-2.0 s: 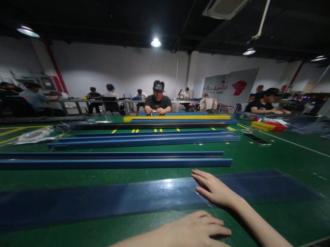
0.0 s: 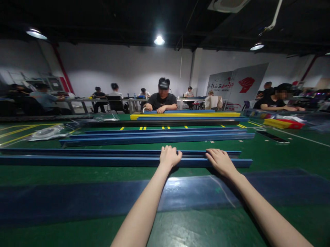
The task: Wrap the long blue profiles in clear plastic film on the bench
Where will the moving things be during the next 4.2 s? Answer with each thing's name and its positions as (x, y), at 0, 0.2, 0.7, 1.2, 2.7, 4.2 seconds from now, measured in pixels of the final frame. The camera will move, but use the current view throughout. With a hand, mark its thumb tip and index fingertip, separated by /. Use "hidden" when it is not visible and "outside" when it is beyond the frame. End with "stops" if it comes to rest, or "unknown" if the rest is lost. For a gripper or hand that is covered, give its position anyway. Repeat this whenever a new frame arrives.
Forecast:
long blue channel profile: (124, 158) (117, 158) (115, 158) (115, 158) (121, 158) (122, 159)
left hand: (179, 151)/(175, 153) (167, 148)/(166, 152) (157, 144)/(156, 151) (157, 144)/(158, 149) (184, 163)/(179, 150) (184, 162)/(178, 151)
right hand: (207, 155)/(204, 152) (202, 159)/(198, 151) (209, 161)/(209, 149) (213, 160)/(215, 149) (206, 160)/(209, 150) (204, 161)/(209, 152)

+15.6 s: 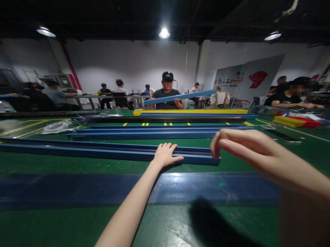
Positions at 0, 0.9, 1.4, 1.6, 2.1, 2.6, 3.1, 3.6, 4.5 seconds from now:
long blue channel profile: (108, 152) (109, 151) (105, 150) (105, 150) (104, 149) (102, 149) (100, 151) stops
left hand: (183, 158)/(177, 146) (180, 156)/(171, 146) (174, 155)/(165, 145) (173, 154)/(164, 144) (171, 154)/(162, 143) (168, 154)/(161, 143) (169, 158)/(160, 147) (172, 158)/(162, 148) (169, 159)/(161, 148)
right hand: (216, 142)/(213, 153) (204, 155)/(206, 146) (201, 155)/(202, 146) (200, 154)/(201, 146) (199, 154)/(198, 147) (199, 154)/(199, 152) (191, 157)/(191, 148) (195, 157)/(192, 149) (189, 161)/(189, 150)

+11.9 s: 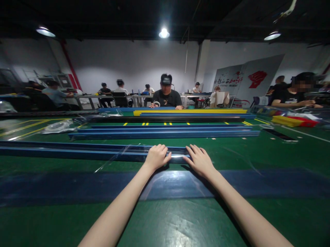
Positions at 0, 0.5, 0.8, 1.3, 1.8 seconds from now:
long blue channel profile: (100, 152) (97, 152) (89, 157) (89, 156) (88, 159)
left hand: (170, 153)/(166, 155) (170, 155)/(166, 156) (170, 157)/(169, 154) (172, 160)/(169, 151) (169, 162)/(167, 161)
right hand: (184, 157)/(186, 147) (184, 157)/(186, 147) (185, 157)/(187, 148) (190, 160)/(190, 155) (193, 162)/(193, 162)

